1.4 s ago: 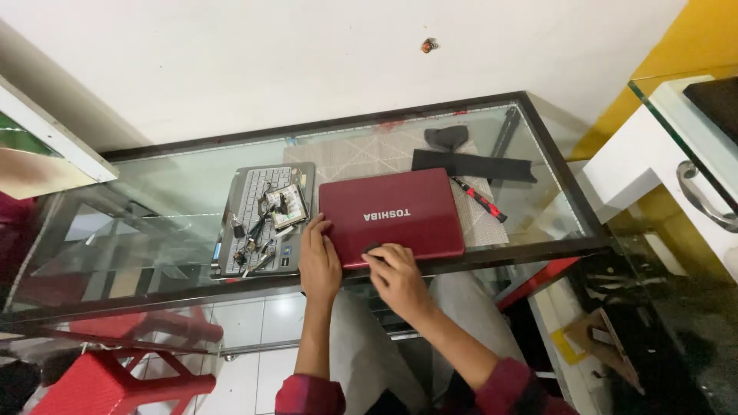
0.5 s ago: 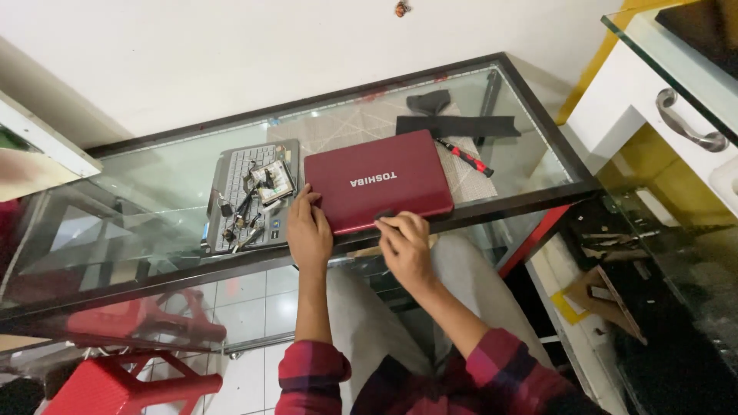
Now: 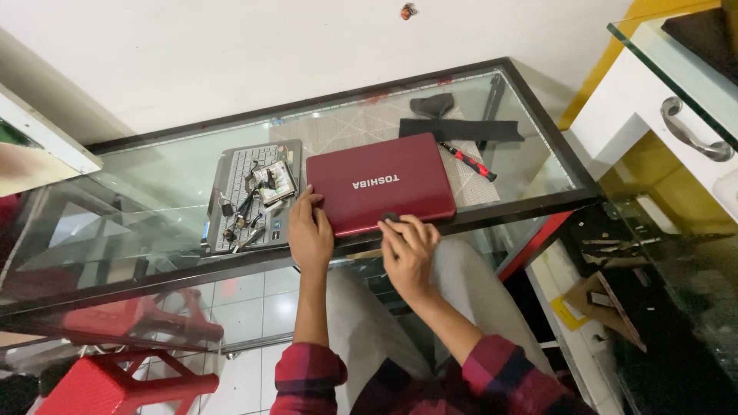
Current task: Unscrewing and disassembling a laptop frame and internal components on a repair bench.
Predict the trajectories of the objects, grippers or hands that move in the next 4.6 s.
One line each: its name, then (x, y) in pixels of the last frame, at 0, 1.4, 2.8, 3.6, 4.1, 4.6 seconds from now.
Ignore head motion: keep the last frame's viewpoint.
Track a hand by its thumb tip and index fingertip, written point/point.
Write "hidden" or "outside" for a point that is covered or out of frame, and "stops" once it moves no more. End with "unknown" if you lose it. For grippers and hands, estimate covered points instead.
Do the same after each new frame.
small black pry pick: (390, 217) (346, 231) (454, 202) hidden hidden hidden
right hand: (388, 232)/(378, 224) (346, 237)/(340, 237) (452, 206)/(452, 202) (371, 149)/(373, 151) (317, 174)/(317, 174) (436, 146)/(435, 147)

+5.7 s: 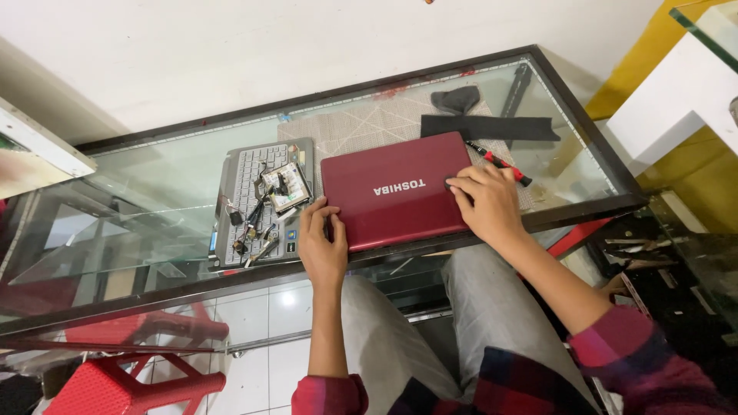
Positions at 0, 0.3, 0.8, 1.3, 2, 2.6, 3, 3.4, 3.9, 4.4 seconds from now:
small black pry pick: (451, 182) (453, 148) (471, 214) (458, 211) (449, 151) (450, 216) (420, 142) (426, 220) (411, 147) (421, 222)
right hand: (454, 189)/(450, 187) (456, 152)/(453, 149) (478, 221)/(472, 222) (466, 219)/(459, 219) (453, 155)/(449, 153) (458, 221)/(453, 220) (421, 145)/(420, 143) (434, 227)/(427, 228) (412, 154)/(411, 155) (428, 226)/(426, 229)

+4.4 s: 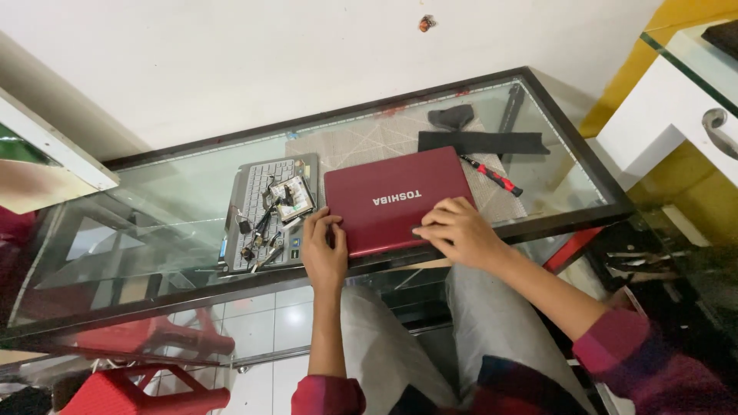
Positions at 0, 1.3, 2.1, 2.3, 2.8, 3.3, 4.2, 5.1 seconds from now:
small black pry pick: (416, 231) hidden hidden hidden hidden (331, 185) (335, 169) (456, 149)
left hand: (334, 225)/(340, 223) (318, 233)/(307, 204) (297, 223)/(293, 209) (299, 223)/(301, 211) (301, 222)/(314, 215) (330, 243)/(330, 228) (338, 240)/(350, 242) (332, 240)/(344, 240)
right hand: (423, 234)/(421, 237) (362, 237)/(355, 239) (356, 253)/(356, 256) (357, 208)/(356, 210) (352, 262)/(352, 267) (330, 178)/(332, 184) (337, 164)/(339, 170) (457, 149)/(454, 149)

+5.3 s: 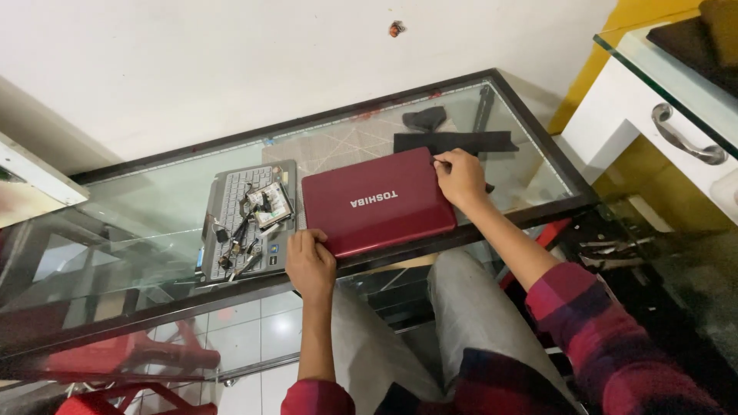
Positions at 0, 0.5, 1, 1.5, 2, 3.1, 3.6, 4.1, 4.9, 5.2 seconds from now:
red Toshiba laptop: (377, 202) (377, 202) (377, 202) (377, 202) (386, 202) (368, 176) (367, 165) (358, 140) (347, 197) (354, 201)
small black pry pick: (439, 163) (459, 211) (449, 295) (427, 319) (425, 318) (430, 253) (422, 182) (415, 188) (437, 181) (438, 180)
left hand: (311, 244)/(323, 244) (311, 242)/(325, 243) (355, 243)/(349, 239) (387, 261)/(364, 216) (413, 243)/(395, 210) (384, 195)/(392, 175) (370, 173)/(389, 165) (342, 162)/(362, 149) (319, 215)/(300, 214) (326, 220)/(307, 218)
right hand: (438, 163)/(435, 160) (458, 210)/(453, 205) (443, 299)/(437, 293) (419, 323)/(415, 324) (420, 324)/(412, 320) (438, 255)/(431, 248) (432, 185)/(428, 180) (424, 189)/(422, 182) (437, 183)/(432, 178) (437, 183)/(432, 177)

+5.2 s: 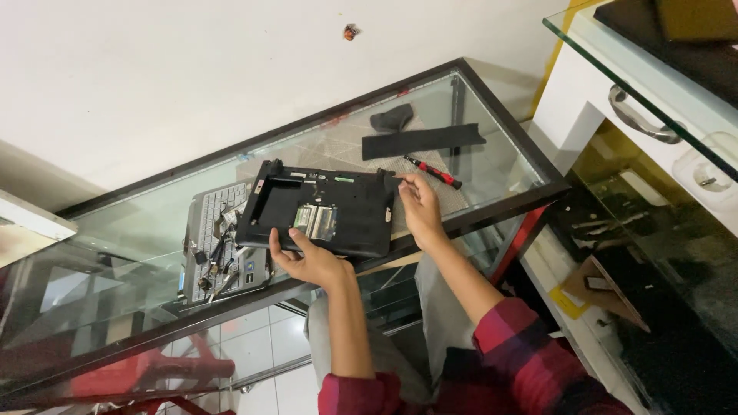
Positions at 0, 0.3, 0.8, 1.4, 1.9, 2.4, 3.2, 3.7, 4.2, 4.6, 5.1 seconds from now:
red Toshiba laptop: (319, 211) (327, 218) (346, 214) (343, 212) (343, 212) (343, 212) (343, 212) (343, 212) (343, 212) (353, 207) (361, 203)
small black pry pick: (402, 181) (401, 179) (394, 169) (376, 197) (380, 213) (381, 217) (398, 161) (413, 210) (372, 242) hidden hidden
left hand: (289, 234)/(271, 234) (312, 245)/(289, 243) (348, 257)/(309, 246) (293, 237)/(277, 221) (296, 244)/(293, 238) (295, 243)/(294, 250) (295, 243)/(294, 253) (294, 243)/(294, 252) (293, 243)/(294, 252) (268, 239)/(278, 231) (282, 248)/(269, 235)
right hand: (402, 184)/(396, 179) (403, 183)/(397, 177) (397, 175)/(393, 169) (376, 199)/(371, 196) (382, 212)/(379, 213) (381, 218)/(379, 217) (400, 162)/(399, 160) (412, 211)/(411, 210) (374, 243)/(371, 243) (322, 264)/(319, 262) (291, 231)/(292, 229)

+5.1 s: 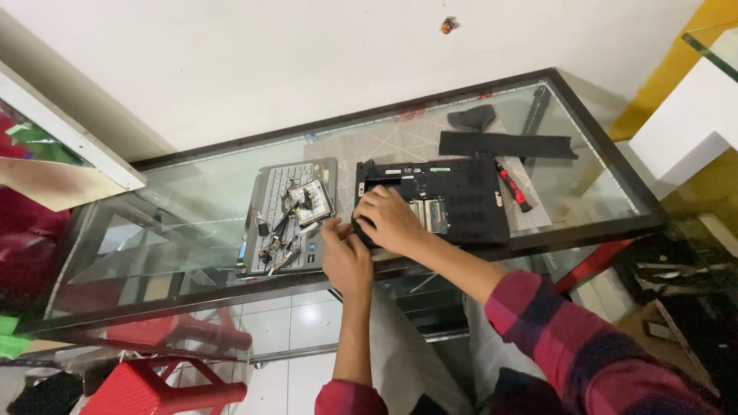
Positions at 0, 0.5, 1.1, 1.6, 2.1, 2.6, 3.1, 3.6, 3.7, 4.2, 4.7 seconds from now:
small black pry pick: hidden hidden (399, 168) (408, 173) (408, 188) (465, 189) (418, 190) (488, 165) (486, 158) (467, 188) (515, 184)
left hand: (348, 237)/(339, 222) (357, 239)/(362, 223) (355, 236)/(361, 219) (355, 233)/(362, 221) (358, 233)/(363, 221) (357, 234)/(363, 223) (357, 235)/(363, 223) (356, 235)/(363, 222) (356, 234)/(364, 221) (384, 231)/(389, 224) (414, 257)/(396, 233)
right hand: (358, 221)/(360, 219) (354, 162)/(360, 171) (395, 174)/(395, 170) (415, 178)/(406, 174) (411, 190)/(410, 187) (468, 192)/(466, 188) (420, 194)/(418, 191) (490, 167)/(490, 166) (485, 159)/(486, 158) (471, 191)/(469, 188) (519, 185)/(516, 181)

